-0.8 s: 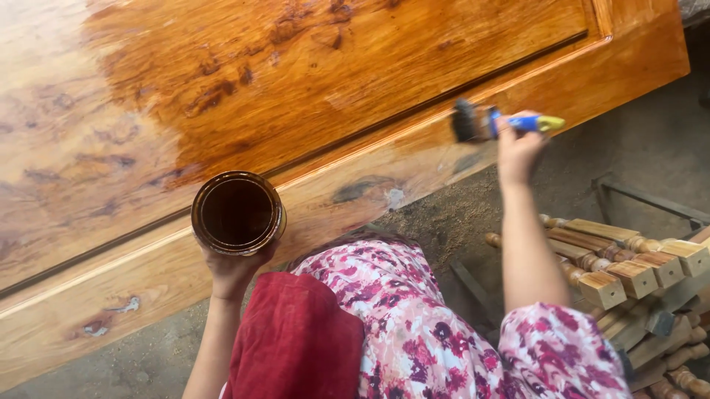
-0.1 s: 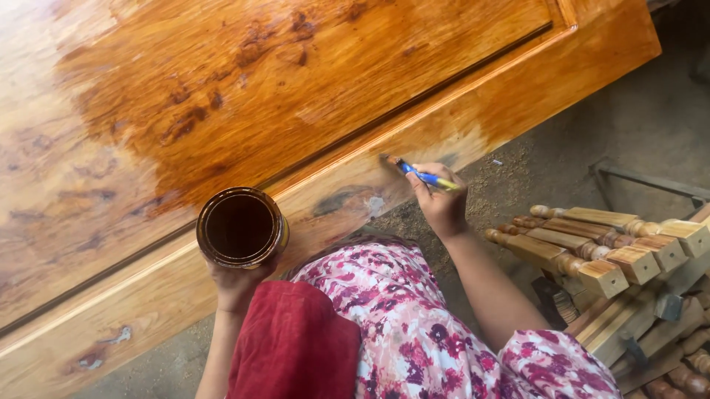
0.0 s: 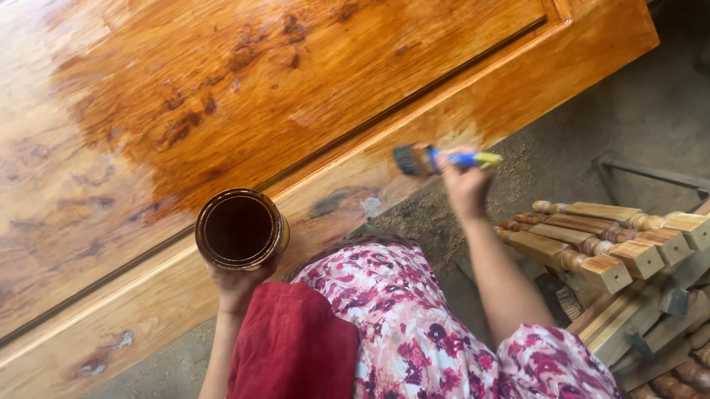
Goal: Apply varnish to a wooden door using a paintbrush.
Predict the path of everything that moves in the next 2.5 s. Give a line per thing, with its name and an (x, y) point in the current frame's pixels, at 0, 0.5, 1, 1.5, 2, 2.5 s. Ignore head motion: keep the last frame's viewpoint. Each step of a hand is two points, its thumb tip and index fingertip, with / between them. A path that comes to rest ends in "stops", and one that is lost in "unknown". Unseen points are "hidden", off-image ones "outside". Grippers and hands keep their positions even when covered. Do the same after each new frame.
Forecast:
paintbrush with blue and yellow handle: (442, 160) (478, 132) (428, 163) (473, 133) (473, 124) (430, 122)
open can of varnish: (241, 229) (252, 230) (261, 246) (256, 227) (259, 244) (259, 240)
left hand: (282, 244)/(229, 216) (290, 244)/(240, 213) (289, 272)/(239, 236) (294, 254)/(251, 225) (299, 264)/(252, 234) (299, 259)/(252, 231)
right hand: (446, 152)/(450, 157) (475, 137)/(479, 142) (436, 154)/(438, 159) (477, 126)/(480, 130) (466, 122)/(470, 122) (430, 123)/(433, 123)

